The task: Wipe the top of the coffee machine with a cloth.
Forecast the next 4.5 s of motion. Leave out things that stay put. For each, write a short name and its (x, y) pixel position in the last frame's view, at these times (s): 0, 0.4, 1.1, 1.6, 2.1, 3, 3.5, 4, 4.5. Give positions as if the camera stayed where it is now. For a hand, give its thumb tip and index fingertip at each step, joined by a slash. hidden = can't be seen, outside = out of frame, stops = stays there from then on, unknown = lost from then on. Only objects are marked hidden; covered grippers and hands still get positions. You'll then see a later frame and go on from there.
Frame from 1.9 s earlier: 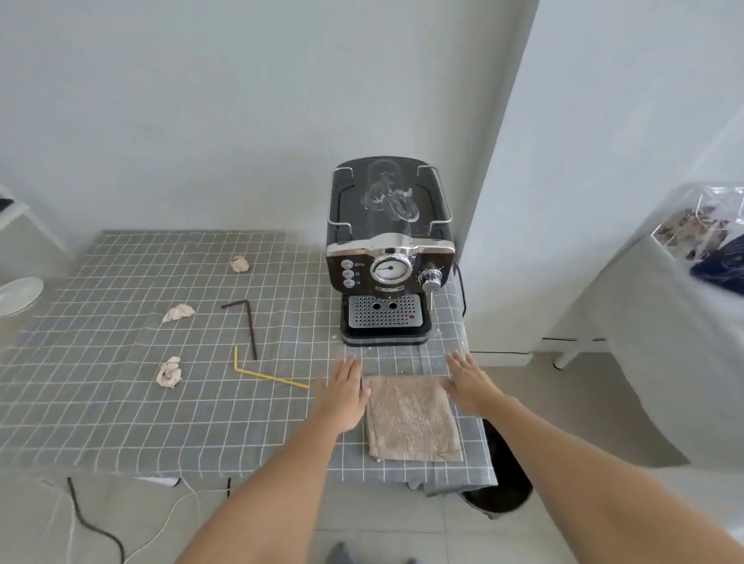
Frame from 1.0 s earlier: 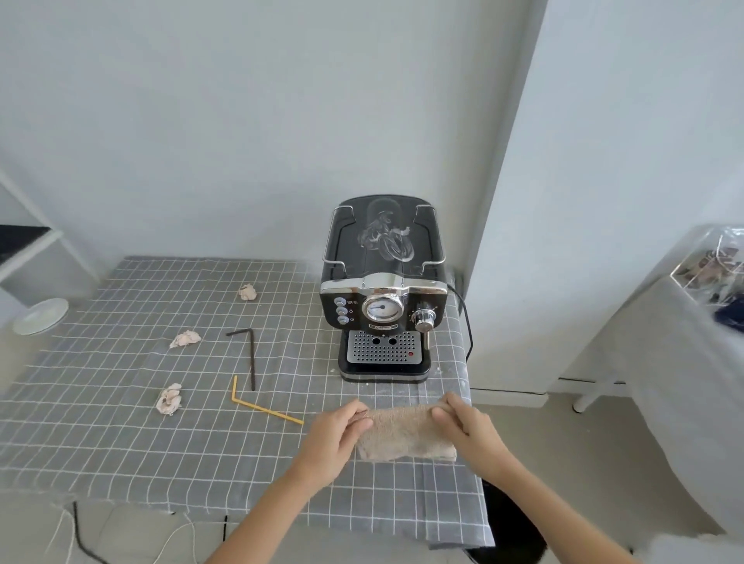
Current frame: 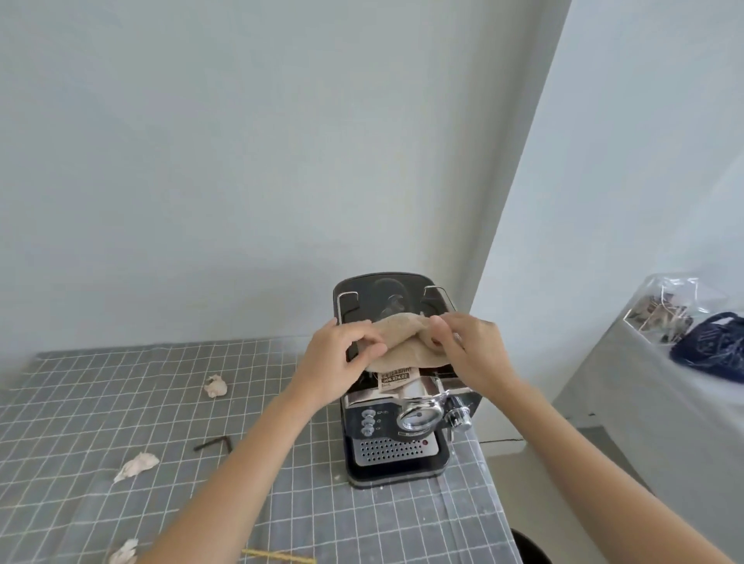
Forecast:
beige cloth: (405, 341) (413, 338) (397, 319) (397, 328) (402, 339) (383, 319) (384, 324) (387, 330) (402, 331)
left hand: (384, 346)/(385, 344) (341, 292)/(358, 295) (337, 299)/(337, 288) (340, 299)/(338, 288) (339, 299)/(341, 288) (338, 300)/(340, 288) (337, 299)/(339, 288) (337, 300)/(339, 289) (346, 293)/(347, 283)
right hand: (435, 316)/(441, 348) (371, 312)/(408, 292) (367, 305)/(368, 280) (376, 310)/(364, 291) (373, 326)/(365, 305) (365, 317)/(362, 293) (366, 320)/(362, 304) (364, 310)/(363, 296) (394, 307)/(410, 297)

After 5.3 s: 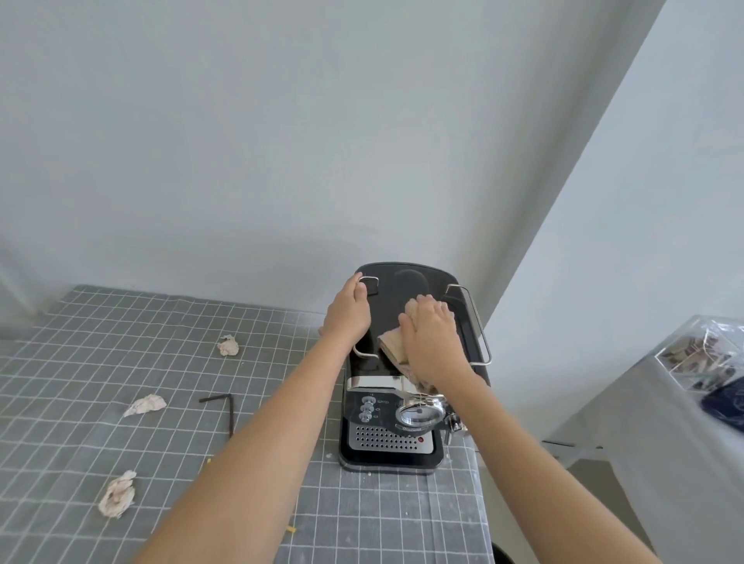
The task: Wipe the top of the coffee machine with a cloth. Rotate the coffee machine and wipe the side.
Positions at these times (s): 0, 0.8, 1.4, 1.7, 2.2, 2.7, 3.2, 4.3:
beige cloth: (405, 345) (396, 317) (406, 349) (415, 344) (421, 413) outside outside outside
left hand: (357, 282)/(360, 272) (358, 281)/(364, 274) (356, 283)/(361, 274) (354, 283)/(361, 275) (356, 281)/(360, 276) (355, 298)/(356, 295) (357, 306)/(362, 310) (398, 265)/(397, 272)
right hand: (407, 311)/(420, 296) (394, 294)/(400, 281) (401, 326)/(403, 306) (427, 315)/(444, 321) (425, 387)/(423, 357) outside/(423, 561) (509, 324)/(497, 334) (439, 352)/(435, 367)

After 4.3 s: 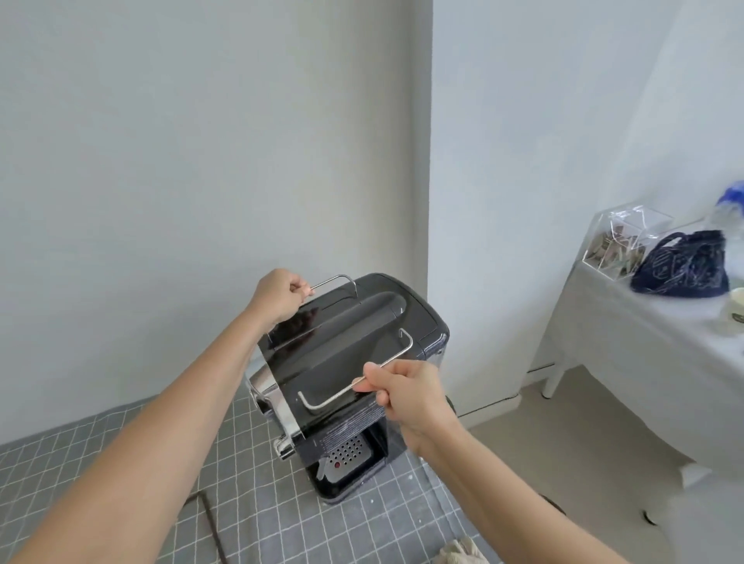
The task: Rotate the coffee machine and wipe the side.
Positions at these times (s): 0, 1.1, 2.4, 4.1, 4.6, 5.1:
beige cloth: (462, 554) outside (423, 410) (435, 380) (438, 390) (437, 377)
black and chrome coffee machine: (346, 378) (364, 378) stops
left hand: (306, 289)/(309, 297) (407, 362)/(424, 335) (416, 339)/(426, 341) (411, 340)/(431, 345) unknown
right hand: (369, 367)/(368, 387) (461, 538)/(458, 556) (445, 396)/(449, 383) (445, 378)/(451, 356) (449, 388)/(434, 370) (445, 351)/(423, 356)

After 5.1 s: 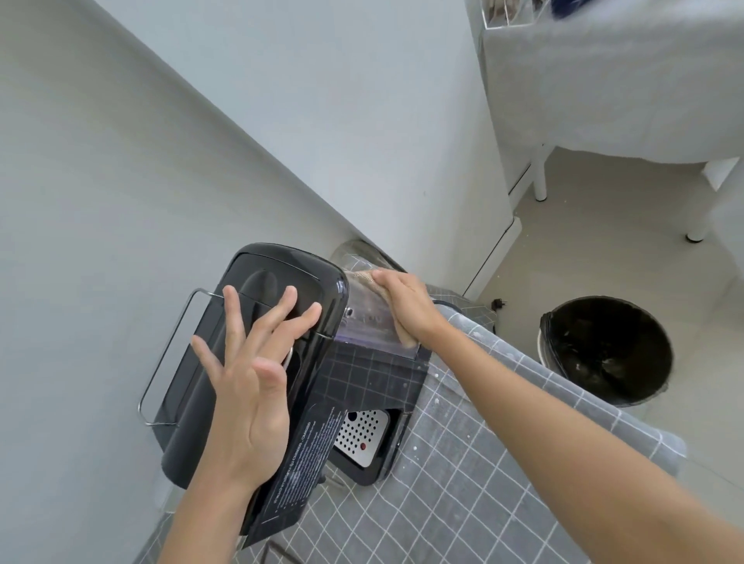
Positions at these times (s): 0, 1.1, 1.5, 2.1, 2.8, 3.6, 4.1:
beige cloth: (389, 305) (398, 345) (420, 345) (396, 304) (426, 325) (395, 319) (422, 324)
left hand: (246, 362)/(300, 289) (266, 362)/(324, 301) (265, 366)/(326, 301) (261, 345)/(314, 292) (273, 348)/(322, 297) stops
right hand: (378, 271)/(359, 295) (383, 367)/(390, 329) (411, 359)/(427, 328) (399, 281)/(382, 293) (414, 342)/(421, 314) (377, 331)/(381, 289) (412, 317)/(412, 296)

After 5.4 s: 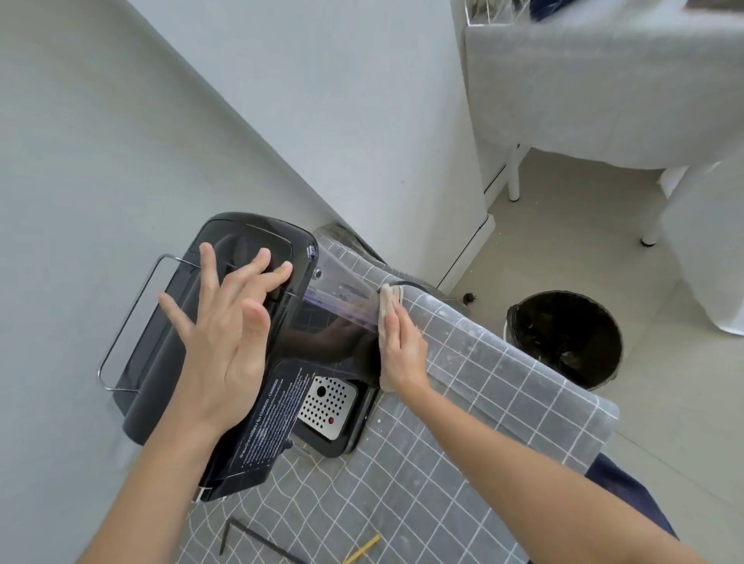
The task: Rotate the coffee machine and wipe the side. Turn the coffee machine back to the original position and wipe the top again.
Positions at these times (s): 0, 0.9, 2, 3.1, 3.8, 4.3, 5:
beige cloth: (388, 316) (420, 446) (420, 446) (420, 446) (408, 457) (154, 338) (169, 351)
black and chrome coffee machine: (256, 352) (256, 352) (220, 373) (248, 353) (256, 351) stops
left hand: (252, 297)/(295, 262) (74, 309)/(97, 289) (69, 362)/(86, 361) (112, 400)/(127, 396) (100, 400)/(89, 378) (87, 373)/(104, 347) (87, 373)/(108, 345)
right hand: (388, 309)/(385, 292) (355, 388)/(349, 408) (193, 283)/(188, 312) (207, 227)/(230, 254) (395, 435)/(410, 439) (112, 271)/(92, 223) (153, 374)/(124, 333)

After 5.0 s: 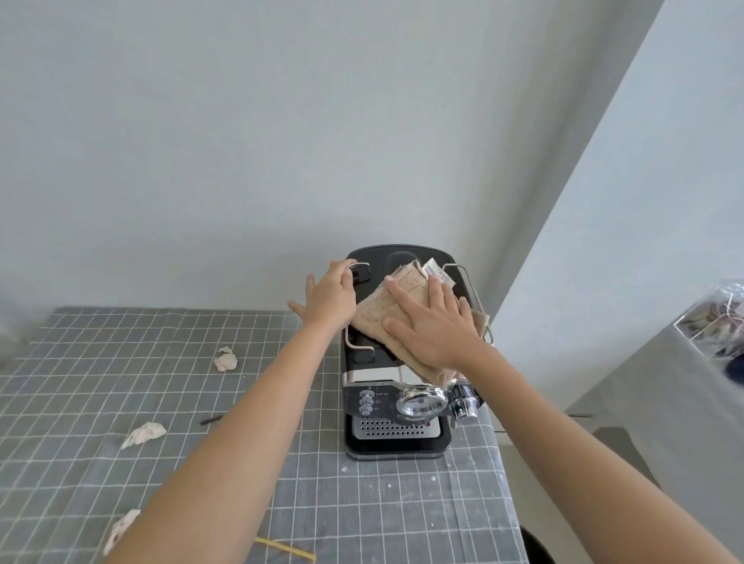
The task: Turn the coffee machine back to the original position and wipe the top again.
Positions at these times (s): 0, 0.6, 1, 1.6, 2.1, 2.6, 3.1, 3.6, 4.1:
beige cloth: (409, 315) (400, 322) (405, 317) (415, 316) (416, 310) (415, 290) (415, 343) (434, 387) (480, 278)
left hand: (342, 267)/(355, 262) (341, 270)/(356, 263) (344, 268)/(357, 260) (344, 271)/(356, 261) (343, 271)/(356, 263) (347, 270)/(359, 261) (347, 271)/(361, 265) (350, 272)/(360, 264) (367, 287)/(346, 272)
right hand: (386, 314)/(389, 276) (350, 339)/(357, 298) (359, 332)/(392, 260) (394, 322)/(434, 282) (393, 314)/(432, 285) (396, 281)/(410, 251) (389, 358)/(408, 316) (435, 426)/(434, 358) (473, 300)/(477, 263)

